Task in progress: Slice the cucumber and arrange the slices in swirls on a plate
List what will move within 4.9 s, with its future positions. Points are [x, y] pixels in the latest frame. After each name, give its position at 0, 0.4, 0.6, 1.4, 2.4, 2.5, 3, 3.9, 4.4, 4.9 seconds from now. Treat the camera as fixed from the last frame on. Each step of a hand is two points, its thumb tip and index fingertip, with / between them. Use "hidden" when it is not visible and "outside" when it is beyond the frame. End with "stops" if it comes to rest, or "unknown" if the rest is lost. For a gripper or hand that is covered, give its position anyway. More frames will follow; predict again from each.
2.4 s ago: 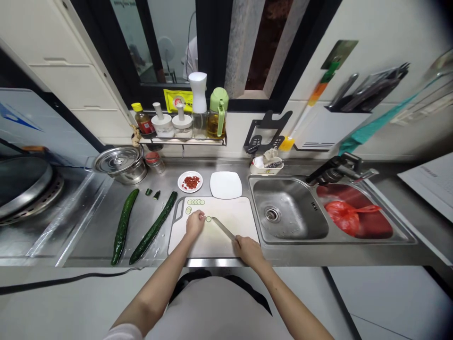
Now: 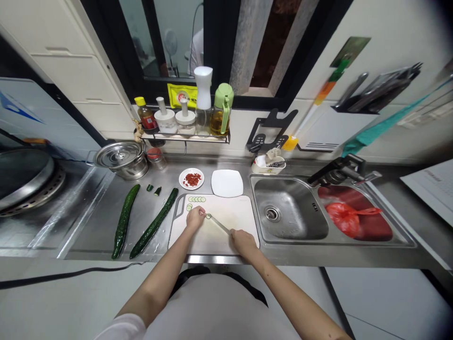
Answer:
kitchen knife: [223, 228] [223, 227] [223, 227] [225, 229] [234, 220] stops
cucumber slice: [209, 216] [208, 216] [208, 216] [209, 215] [202, 214] [195, 212] [188, 210] stops
cucumber slice: hidden hidden hidden hidden hidden hidden hidden [202, 197] [209, 207] [211, 217]
left hand: [204, 214]/[204, 213] [204, 214]/[204, 213] [204, 215]/[204, 213] [204, 214]/[204, 213] [199, 214]/[200, 212] [192, 212]/[193, 211] [185, 210]/[186, 208] [202, 200]/[203, 195] [208, 207]/[209, 206] [209, 216]/[210, 214]
right hand: [236, 236]/[233, 237] [235, 236]/[233, 236] [235, 236]/[233, 236] [239, 239]/[236, 240] [240, 230]/[242, 233] stops

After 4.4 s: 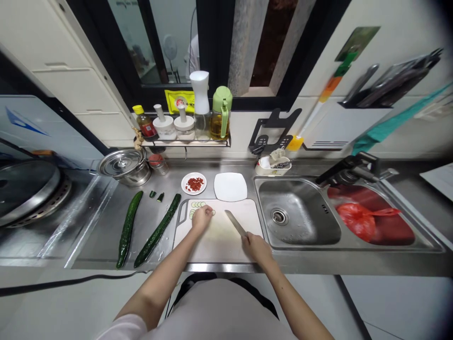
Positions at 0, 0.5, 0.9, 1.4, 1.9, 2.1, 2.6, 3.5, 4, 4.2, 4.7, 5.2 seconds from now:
kitchen knife: [238, 227] [237, 227] [232, 236] [231, 237] [230, 237] [230, 236] [230, 236] [230, 236] [231, 237] [232, 238] [245, 232] [242, 228]
cucumber slice: [212, 212] [215, 223] stops
left hand: [211, 213]/[212, 212] [212, 222]/[213, 220] [210, 222]/[210, 219] [210, 222]/[210, 219] [209, 222]/[210, 219] [209, 222]/[210, 219] [210, 222]/[210, 219] [210, 222]/[210, 219] [210, 222]/[210, 219] [210, 222]/[211, 218] [213, 223]/[213, 220] [213, 224]/[215, 220]
right hand: [245, 236]/[246, 240] [245, 236]/[246, 240] [241, 244]/[243, 247] [240, 246]/[242, 249] [241, 246]/[241, 248] [241, 246]/[241, 248] [241, 246]/[240, 247] [242, 247]/[241, 247] [243, 246]/[241, 247] [245, 248]/[243, 248] [253, 242]/[254, 245] [249, 237]/[250, 239]

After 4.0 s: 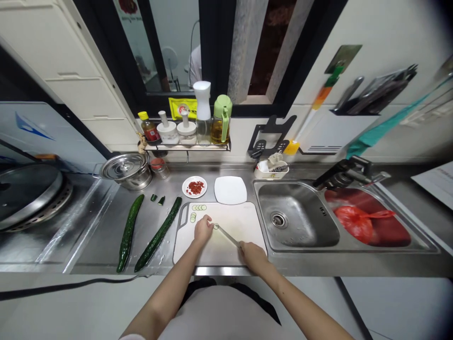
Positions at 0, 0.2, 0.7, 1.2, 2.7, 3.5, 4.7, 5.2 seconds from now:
kitchen knife: [231, 239] [232, 240] [245, 234] [242, 231] stops
cucumber slice: [216, 226] [216, 226] [216, 226] [216, 225] [192, 222] hidden [191, 223] [191, 223]
cucumber slice: hidden hidden hidden hidden hidden [203, 207] [216, 225] [218, 232]
left hand: [211, 225]/[211, 222] [211, 225]/[211, 221] [214, 226]/[213, 223] [214, 227]/[216, 223] [191, 222]/[191, 221] [203, 208]/[203, 204] [213, 225]/[213, 227] [215, 234]/[215, 229]
right hand: [243, 248]/[242, 249] [246, 250]/[244, 251] [254, 244]/[254, 247] [250, 239]/[250, 242] stops

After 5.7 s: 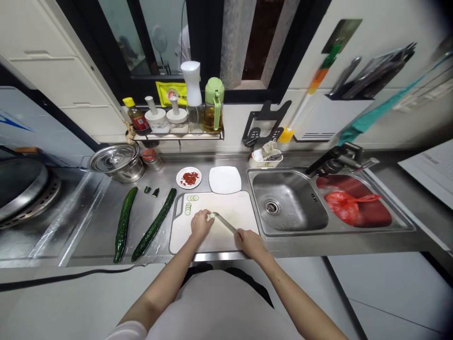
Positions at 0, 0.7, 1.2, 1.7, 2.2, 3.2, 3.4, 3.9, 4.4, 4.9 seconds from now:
kitchen knife: [229, 226] [227, 228] [226, 228] [226, 228] [227, 228] [238, 224] [236, 217] [236, 214] stops
cucumber slice: [212, 215] [211, 215] [211, 215] [212, 216] [212, 215] [212, 215] [212, 215] [212, 214] [186, 213] [187, 213]
left hand: [211, 218]/[210, 215] [210, 217]/[210, 215] [210, 217]/[210, 215] [210, 218]/[210, 214] [211, 217]/[210, 214] [211, 218]/[209, 213] [212, 216]/[211, 213] [210, 215]/[211, 214] [185, 213]/[183, 212] [186, 214]/[184, 213]
right hand: [238, 234]/[239, 237] [237, 238]/[237, 240] [238, 238]/[235, 239] [237, 238]/[235, 239] [239, 239]/[236, 240] [247, 235]/[247, 236] [245, 228]/[245, 229] [244, 224]/[244, 226] stops

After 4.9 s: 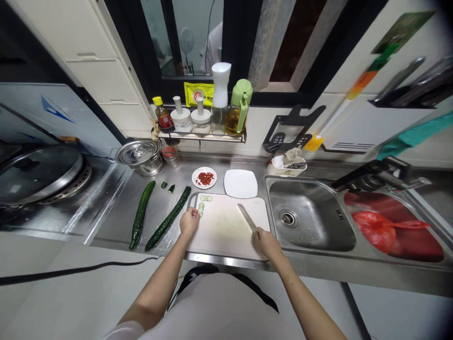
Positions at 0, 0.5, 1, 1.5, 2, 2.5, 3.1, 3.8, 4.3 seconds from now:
kitchen knife: [249, 220] [250, 220] [251, 221] [251, 221] [252, 222] [251, 222] [242, 231] [240, 230] [239, 228]
cucumber slice: hidden hidden hidden [213, 203] [212, 204] [223, 214] stops
left hand: [198, 214]/[197, 213] [202, 206]/[202, 203] [209, 199]/[210, 197] [210, 201]/[211, 202] [209, 203]/[211, 204] [220, 213]/[219, 213] stops
right hand: [257, 233]/[257, 235] [257, 232]/[258, 232] [258, 233]/[259, 233] [260, 233]/[259, 232] [260, 234]/[259, 233] [260, 234]/[259, 233] [252, 241]/[253, 242] stops

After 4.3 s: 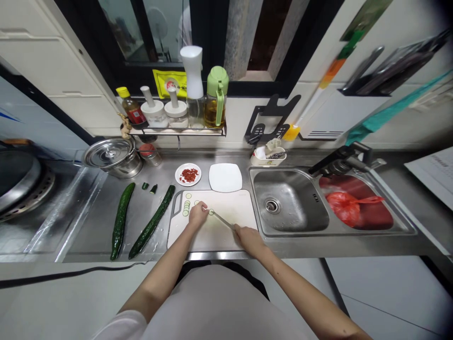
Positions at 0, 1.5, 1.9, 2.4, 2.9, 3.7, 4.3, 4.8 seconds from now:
kitchen knife: [226, 222] [230, 225] [238, 218] [237, 212] stops
cucumber slice: [211, 212] [211, 212] [211, 212] [211, 211] [206, 215] [185, 215] hidden hidden
left hand: [206, 211]/[206, 209] [206, 211]/[206, 209] [208, 212]/[208, 209] [211, 212]/[211, 210] [204, 216]/[204, 215] [182, 215]/[182, 214] [184, 211]/[184, 207] [197, 202]/[201, 199]
right hand: [238, 232]/[237, 232] [243, 236]/[241, 234] [246, 229]/[246, 228] [245, 223]/[245, 222] stops

